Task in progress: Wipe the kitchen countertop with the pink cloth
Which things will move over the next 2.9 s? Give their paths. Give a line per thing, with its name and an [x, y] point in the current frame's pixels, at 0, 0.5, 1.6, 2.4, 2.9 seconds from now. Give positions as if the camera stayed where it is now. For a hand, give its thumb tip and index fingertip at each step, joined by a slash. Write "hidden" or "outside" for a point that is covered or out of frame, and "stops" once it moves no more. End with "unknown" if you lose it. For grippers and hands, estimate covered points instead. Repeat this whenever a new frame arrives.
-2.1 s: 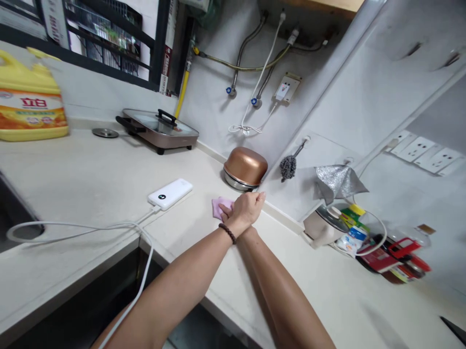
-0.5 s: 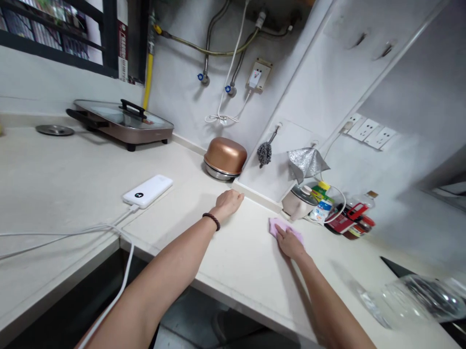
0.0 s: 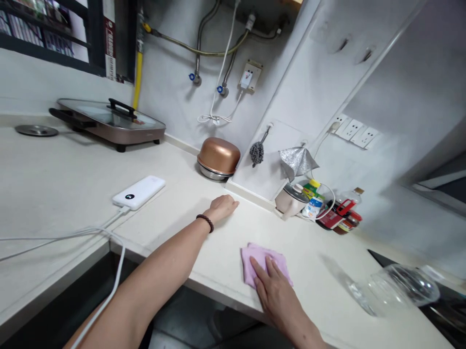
pink cloth: [265, 265] [281, 231] [259, 230] [230, 214] [230, 214]
clear plastic bottle: [393, 288] [393, 288] [393, 288] [393, 288] [360, 258]
left hand: [237, 203]/[231, 210] [235, 205]/[229, 212] [243, 213]/[237, 220] [221, 212]/[224, 209] [225, 215]/[226, 213]
right hand: [256, 278]/[251, 259] [273, 232]/[271, 225] [251, 235]/[248, 225] unknown

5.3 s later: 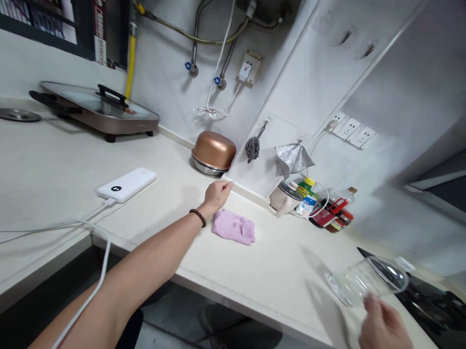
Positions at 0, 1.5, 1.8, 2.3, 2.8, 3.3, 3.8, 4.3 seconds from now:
pink cloth: [234, 227] [274, 230] [267, 215] [281, 227] [285, 220] [300, 230] [303, 264] [306, 268]
left hand: [232, 184]/[227, 197] [241, 197]/[230, 208] [238, 196]/[227, 207] [238, 199]/[229, 210] [238, 199]/[227, 210] [236, 196]/[226, 208] [237, 199]/[227, 210] [244, 207]/[233, 217]
right hand: [353, 285]/[353, 279] [268, 234]/[264, 224] [260, 215]/[258, 208] [274, 230]/[271, 221] [279, 220]/[278, 216] [291, 227]/[289, 219] [299, 275]/[292, 257] [300, 277]/[293, 259]

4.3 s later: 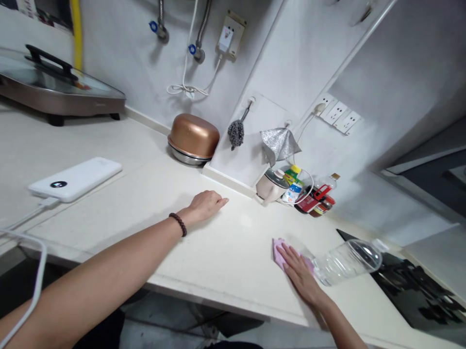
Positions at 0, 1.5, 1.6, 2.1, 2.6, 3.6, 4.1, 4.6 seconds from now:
pink cloth: [291, 257] [256, 267] [254, 256] [241, 199] [230, 222] [293, 238] [294, 222] [288, 233]
left hand: [228, 200]/[215, 211] [224, 196]/[214, 208] [226, 196]/[216, 208] [225, 193]/[215, 203] [217, 189]/[209, 199] [223, 198]/[211, 210] [225, 200]/[212, 210] [221, 196]/[210, 207]
right hand: [284, 266]/[278, 249] [251, 286]/[242, 264] [250, 272]/[241, 252] [234, 202]/[232, 195] [222, 232]/[217, 219] [286, 235]/[284, 226] [287, 217]/[286, 212] [282, 235]/[279, 225]

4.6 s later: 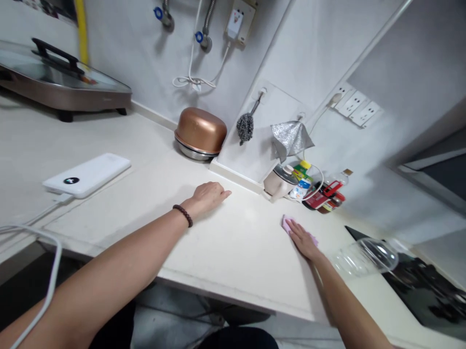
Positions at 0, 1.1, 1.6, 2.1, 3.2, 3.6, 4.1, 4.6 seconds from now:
pink cloth: [297, 230] [304, 232] [262, 258] [338, 292] [222, 185] [207, 234] [255, 235] [227, 236]
left hand: [230, 193]/[219, 204] [231, 191]/[218, 202] [225, 192]/[214, 203] [223, 174]/[216, 187] [200, 145]/[201, 164] [200, 151]/[200, 166] [217, 166]/[212, 179] [230, 238]/[233, 229]
right hand: [290, 232]/[287, 222] [300, 230]/[298, 223] [255, 276]/[247, 253] [327, 298]/[320, 275] [196, 187]/[199, 181] [199, 256]/[189, 236] [243, 244]/[238, 227] [322, 259]/[330, 258]

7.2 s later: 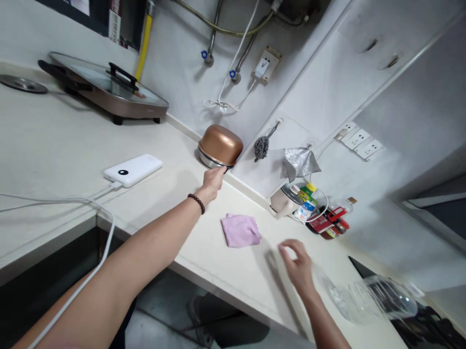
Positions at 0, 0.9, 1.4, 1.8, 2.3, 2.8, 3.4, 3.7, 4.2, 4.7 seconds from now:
pink cloth: [241, 231] [237, 200] [231, 256] [220, 210] [213, 177] [200, 171] [184, 172] [178, 206] [214, 191] [176, 180]
left hand: [228, 168]/[218, 176] [224, 161]/[215, 170] [228, 165]/[219, 173] [256, 199]/[245, 205] [263, 201]/[250, 209] [266, 205]/[252, 214] [262, 196]/[249, 205] [250, 183]/[237, 193] [262, 196]/[252, 204] [260, 190]/[250, 199]
right hand: [282, 251]/[281, 251] [238, 200]/[239, 202] [232, 260]/[229, 262] unknown

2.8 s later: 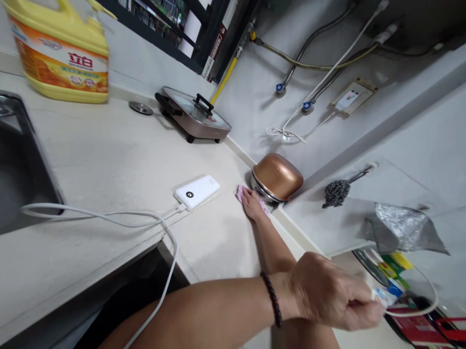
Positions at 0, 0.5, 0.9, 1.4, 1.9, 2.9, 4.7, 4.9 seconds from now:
pink cloth: [250, 199] [236, 199] [232, 246] [265, 230] [231, 210] [329, 331] [304, 258] [324, 290]
left hand: [380, 308]/[346, 309] [369, 287]/[339, 289] [343, 254]/[321, 263] [369, 287]/[345, 290] [367, 276]/[341, 280] [312, 258]/[316, 234] [314, 241]/[302, 250] [311, 238]/[298, 247]
right hand: [242, 195]/[241, 189] [229, 199]/[225, 190] [224, 265]/[215, 243] [258, 229]/[253, 217] [222, 213]/[215, 201] [320, 340]/[309, 309] [285, 248]/[278, 236] [314, 283]/[308, 268]

